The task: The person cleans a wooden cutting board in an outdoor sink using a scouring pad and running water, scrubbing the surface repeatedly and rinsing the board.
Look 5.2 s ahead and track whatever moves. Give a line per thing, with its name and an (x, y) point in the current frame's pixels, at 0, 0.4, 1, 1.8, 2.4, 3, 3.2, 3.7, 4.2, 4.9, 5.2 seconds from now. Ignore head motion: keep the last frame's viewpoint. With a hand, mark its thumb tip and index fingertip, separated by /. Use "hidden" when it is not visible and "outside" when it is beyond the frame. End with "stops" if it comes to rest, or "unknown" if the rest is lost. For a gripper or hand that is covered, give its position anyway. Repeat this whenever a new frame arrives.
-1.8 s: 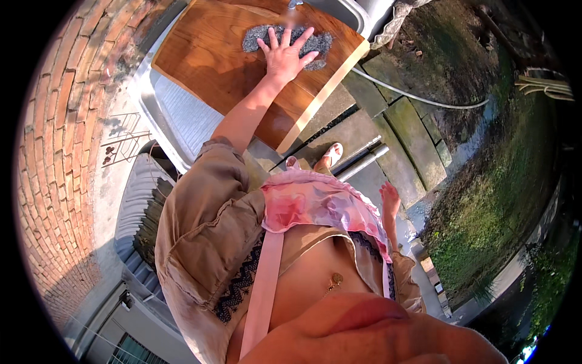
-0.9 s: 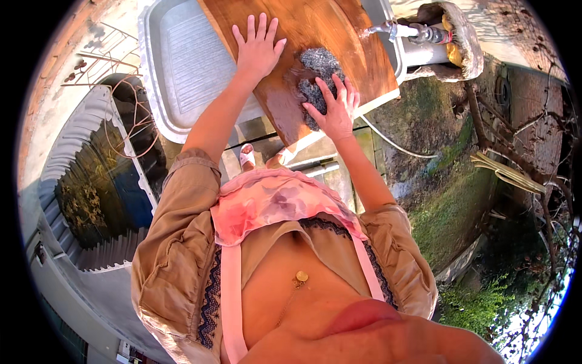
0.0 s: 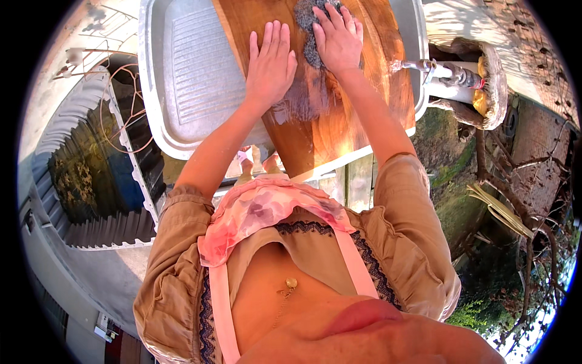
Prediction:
gray steel wool scouring pad: (316, 29) (341, 100) (340, 113) (310, 79) (316, 67) (328, 57) (339, 112) (335, 82) (335, 74) (388, 101) (330, 94)
left hand: (293, 53)/(287, 26) (287, 49)/(278, 24) (290, 52)/(278, 25) (287, 42)/(283, 21) (283, 36)/(282, 19) (288, 37)/(285, 17) (292, 48)/(283, 18) stops
right hand: (315, 26)/(317, 9) (326, 110)/(337, 86) (334, 117)/(340, 102) (304, 71)/(296, 50) (308, 42)/(304, 22) (337, 33)/(346, 13) (331, 116)/(334, 94) (318, 89)/(330, 65) (321, 77)/(326, 58) (383, 97)/(394, 85) (318, 101)/(326, 83)

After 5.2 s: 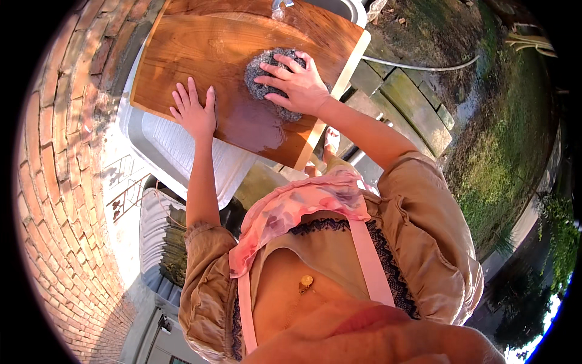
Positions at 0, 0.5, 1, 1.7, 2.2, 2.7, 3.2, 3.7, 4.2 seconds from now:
gray steel wool scouring pad: (277, 82) (317, 90) (323, 92) (317, 106) (315, 146) (274, 87) (294, 36) (261, 74) (259, 56)
right hand: (269, 98)/(260, 81) (306, 96)/(307, 81) (315, 98)/(326, 86) (313, 101)/(323, 89) (304, 162)/(319, 145) (289, 83)/(295, 51) (327, 58)/(339, 34) (317, 58)/(327, 34) (325, 58)/(319, 42)

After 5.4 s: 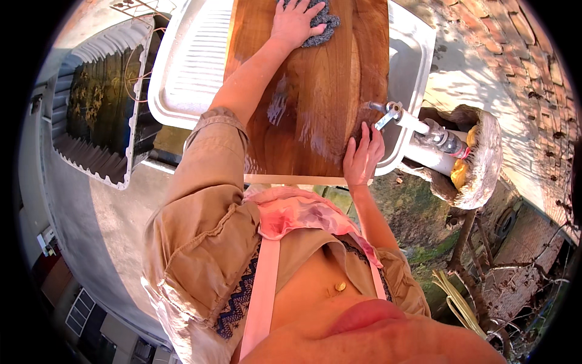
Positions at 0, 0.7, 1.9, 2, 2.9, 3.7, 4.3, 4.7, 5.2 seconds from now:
gray steel wool scouring pad: (311, 22) (282, 21) outside outside (246, 43) outside (257, 9) (252, 8) (254, 19)
left hand: (325, 30)/(321, 5) (303, 31)/(293, 3) outside outside (260, 45)/(238, 24) (270, 0)/outside (268, 11)/outside (267, 12)/outside (268, 22)/(245, 3)

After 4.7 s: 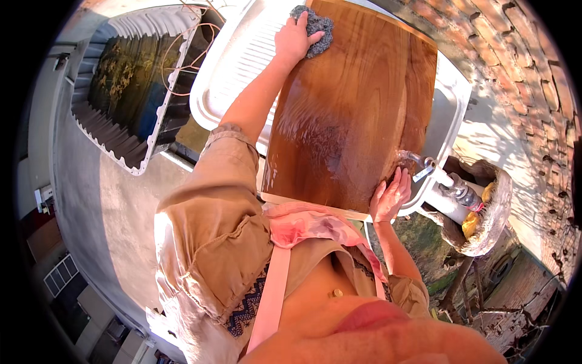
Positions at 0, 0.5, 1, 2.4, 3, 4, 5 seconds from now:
gray steel wool scouring pad: (313, 32) (314, 45) (310, 56) (303, 69) (303, 81) (282, 183) (353, 96)
left hand: (326, 40)/(307, 18) (326, 50)/(307, 25) (321, 61)/(301, 35) (313, 73)/(295, 47) (313, 88)/(296, 62) (290, 190)/(276, 168) (271, 166)/(269, 158)
right hand: (386, 183)/(401, 169) (383, 187)/(400, 172) (385, 183)/(402, 169) (383, 186)/(400, 171) (385, 182)/(401, 167) (391, 176)/(407, 162) (332, 98)/(350, 81)

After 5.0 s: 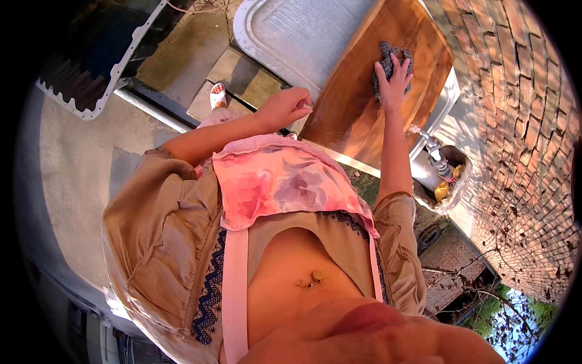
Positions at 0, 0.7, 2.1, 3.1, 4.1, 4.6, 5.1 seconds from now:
gray steel wool scouring pad: (393, 71) (368, 51) (410, 118) (410, 124) (386, 108) (386, 81) (375, 110)
left hand: (311, 113)/(307, 104) (327, 79)/(337, 61) (388, 43)/(407, 30) (389, 38)/(403, 21) (377, 121)/(402, 110) (372, 88)/(394, 91) (364, 120)/(382, 123)
right hand: (376, 66)/(391, 57) (345, 54)/(364, 44) (403, 101)/(416, 109) (399, 110)/(413, 113) (350, 164)/(360, 160) (355, 165)/(365, 160) (396, 131)/(409, 136)

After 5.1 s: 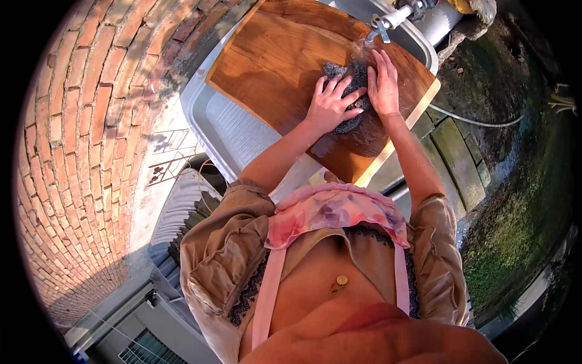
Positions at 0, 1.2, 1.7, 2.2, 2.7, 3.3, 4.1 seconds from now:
gray steel wool scouring pad: (346, 93) (266, 97) (244, 88) (232, 89) (259, 104) (266, 107) (270, 107)
left hand: (358, 106)/(363, 86) (279, 92)/(262, 78) (254, 80)/(240, 70) (228, 81)/(210, 86) (251, 94)/(239, 103) (260, 94)/(246, 105) (266, 93)/(253, 105)

